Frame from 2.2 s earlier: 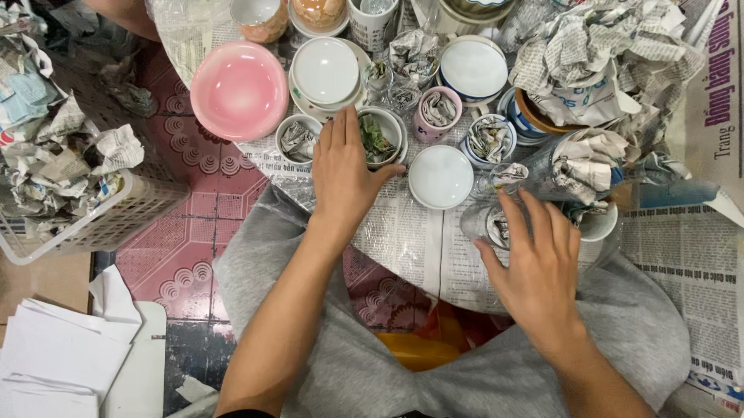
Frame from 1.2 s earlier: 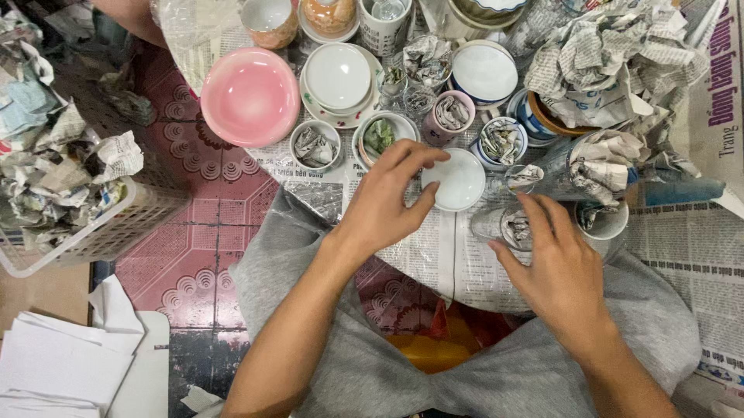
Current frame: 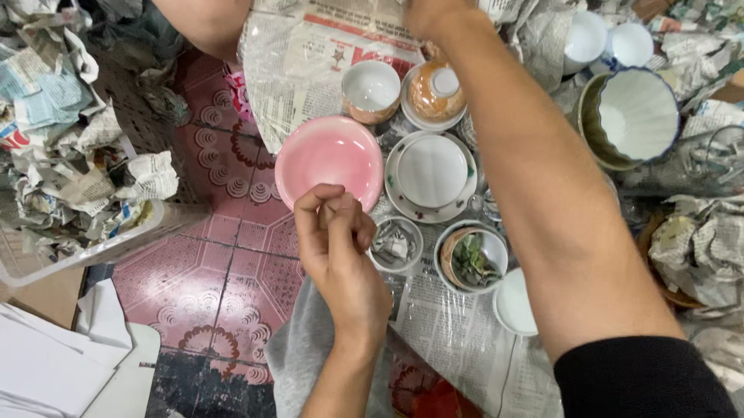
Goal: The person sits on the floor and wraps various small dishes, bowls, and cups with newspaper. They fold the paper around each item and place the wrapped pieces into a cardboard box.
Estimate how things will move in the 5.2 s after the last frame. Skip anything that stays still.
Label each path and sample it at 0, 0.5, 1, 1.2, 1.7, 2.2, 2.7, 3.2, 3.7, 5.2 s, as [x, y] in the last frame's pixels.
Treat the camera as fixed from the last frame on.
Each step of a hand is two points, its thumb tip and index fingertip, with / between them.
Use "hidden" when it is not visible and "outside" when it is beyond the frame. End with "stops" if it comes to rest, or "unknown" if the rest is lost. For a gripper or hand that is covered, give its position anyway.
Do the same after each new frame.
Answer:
newspaper wrapper with blue headline: hidden hidden [563, 410] outside outside outside outside outside outside [553, 360]
left hand: [344, 201]/[339, 191] [350, 182]/[422, 157] [567, 390]/[588, 337] outside/[658, 395] outside outside outside outside outside [532, 342]/[569, 337]

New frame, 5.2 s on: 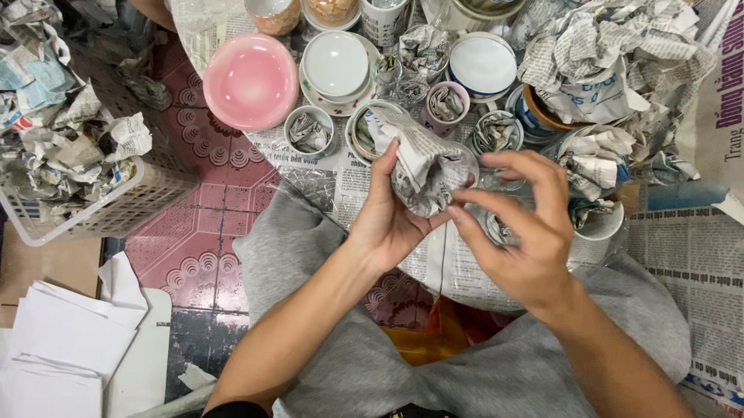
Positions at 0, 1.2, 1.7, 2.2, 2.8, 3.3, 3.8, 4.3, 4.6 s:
newspaper wrapper with blue headline: [423, 165] [421, 154] [424, 143] [424, 152] [427, 163] [432, 160] [433, 175] [463, 189] [466, 195]
left hand: [393, 142]/[441, 147] [381, 143]/[426, 145] [393, 159]/[423, 154] [392, 168]/[423, 162] [398, 166]/[426, 164] [405, 168]/[419, 145] [413, 177]/[420, 146] [412, 203]/[445, 179] [416, 196]/[435, 170]
right hand: [451, 212]/[462, 186] [447, 224]/[457, 221] [460, 205]/[467, 186] [455, 198]/[480, 175] [499, 178]/[497, 159] [484, 212]/[478, 182] [506, 204]/[486, 188] [460, 241]/[477, 175] [464, 217]/[476, 181]

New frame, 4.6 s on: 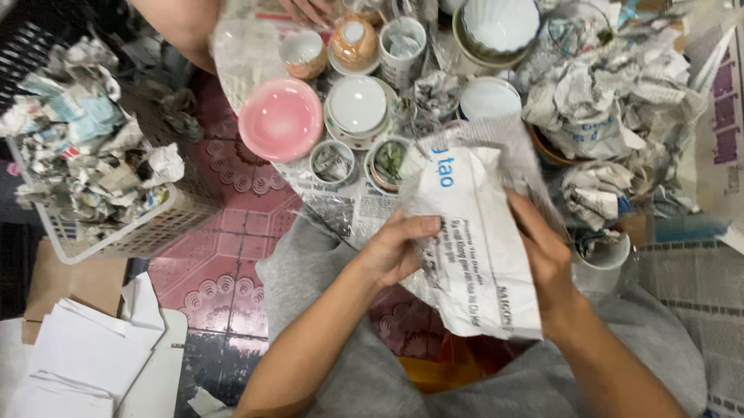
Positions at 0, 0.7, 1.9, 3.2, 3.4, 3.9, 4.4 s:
small cream ceramic cup: hidden [454, 245] [426, 258] stops
newspaper wrapper with blue headline: [482, 221] [382, 128] [464, 160] [484, 250] [473, 247] [469, 210] [480, 232]
left hand: [435, 221]/[452, 198] [362, 128]/[361, 114] [422, 191]/[438, 174] [461, 261]/[480, 255] [456, 207]/[470, 231] [448, 201]/[466, 198] [455, 224]/[473, 212]
right hand: [481, 241]/[491, 208] [471, 237]/[465, 210] [481, 226]/[482, 207] [531, 226]/[525, 198] [494, 262]/[492, 226] [460, 245]/[443, 230] [484, 251]/[487, 237]

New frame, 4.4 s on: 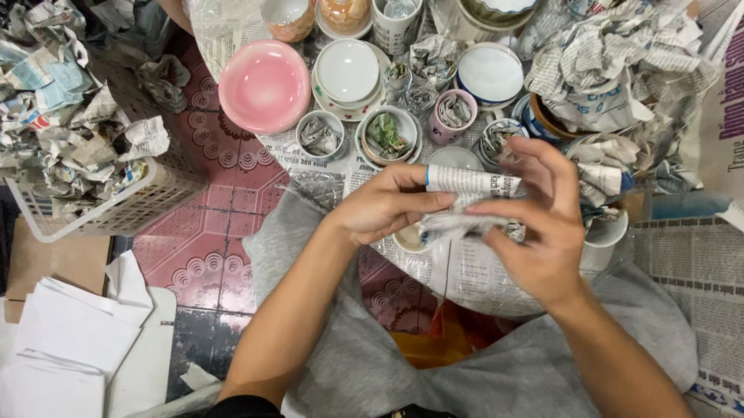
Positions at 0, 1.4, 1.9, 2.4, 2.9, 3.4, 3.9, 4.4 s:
small cream ceramic cup: [410, 236] [410, 236] [410, 236] [413, 223] [411, 230] [425, 214] [440, 191] [447, 172]
newspaper wrapper with blue headline: [471, 202] [463, 184] [408, 221] [412, 226] [410, 235] [423, 216] [438, 192] [447, 178]
left hand: [445, 194]/[464, 182] [438, 186]/[441, 173] [401, 228]/[422, 213] [390, 243]/[415, 194] [395, 254]/[429, 199] [413, 246]/[437, 185] [437, 223]/[463, 161] [448, 210]/[465, 171]
right hand: [475, 221]/[478, 207] [476, 206]/[470, 179] [429, 233]/[424, 223] [426, 236]/[425, 231] [428, 246]/[426, 234] [426, 248]/[431, 220] [456, 232]/[452, 197] [483, 245]/[503, 197]

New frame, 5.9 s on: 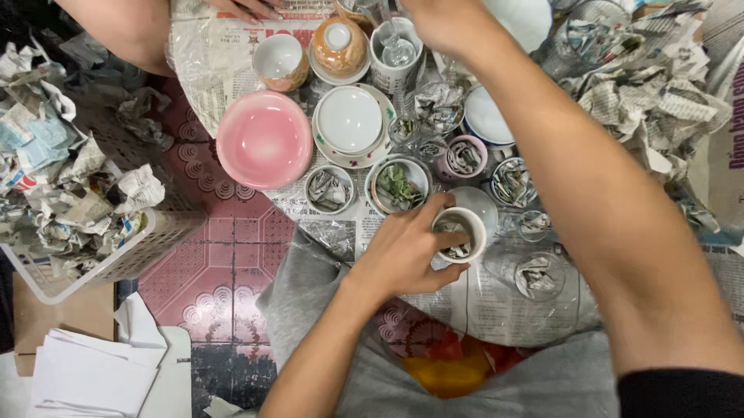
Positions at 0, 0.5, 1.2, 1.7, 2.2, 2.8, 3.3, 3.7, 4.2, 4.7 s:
small cream ceramic cup: [458, 236] [441, 253] [428, 261] [428, 278] [428, 278] [428, 278] [429, 274] [425, 261] stops
newspaper wrapper with blue headline: [456, 243] [438, 260] [427, 268] [426, 286] [426, 286] [426, 286] hidden hidden hidden hidden
newspaper strip with blue print: hidden hidden [496, 157] [487, 283] [442, 311] [392, 239] [429, 265] [428, 250] [423, 251] [419, 253]
left hand: [459, 272]/[462, 244] [432, 293]/[444, 262] [425, 298]/[436, 260] [440, 327]/[439, 245] [421, 302]/[458, 281] [385, 238]/[381, 207] [414, 271]/[428, 261] [429, 286]/[433, 273] [422, 268]/[434, 258] [425, 288]/[437, 265]

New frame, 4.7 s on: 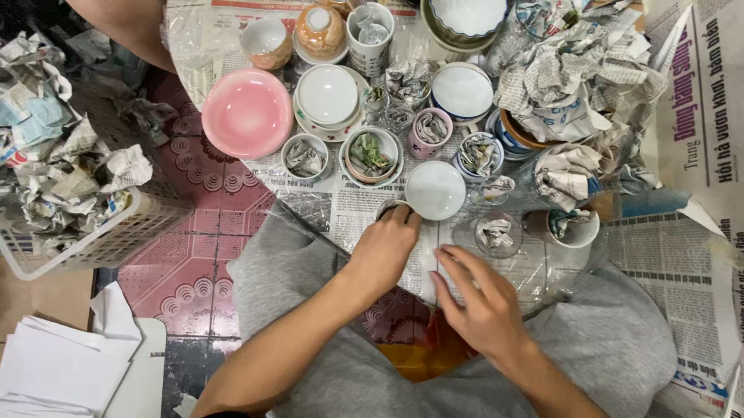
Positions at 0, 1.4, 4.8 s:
left hand: [396, 245]/[407, 222] [409, 244]/[401, 208] [401, 103]/[400, 89]
right hand: [435, 276]/[440, 251] [442, 265]/[445, 245] [513, 54]/[547, 30]

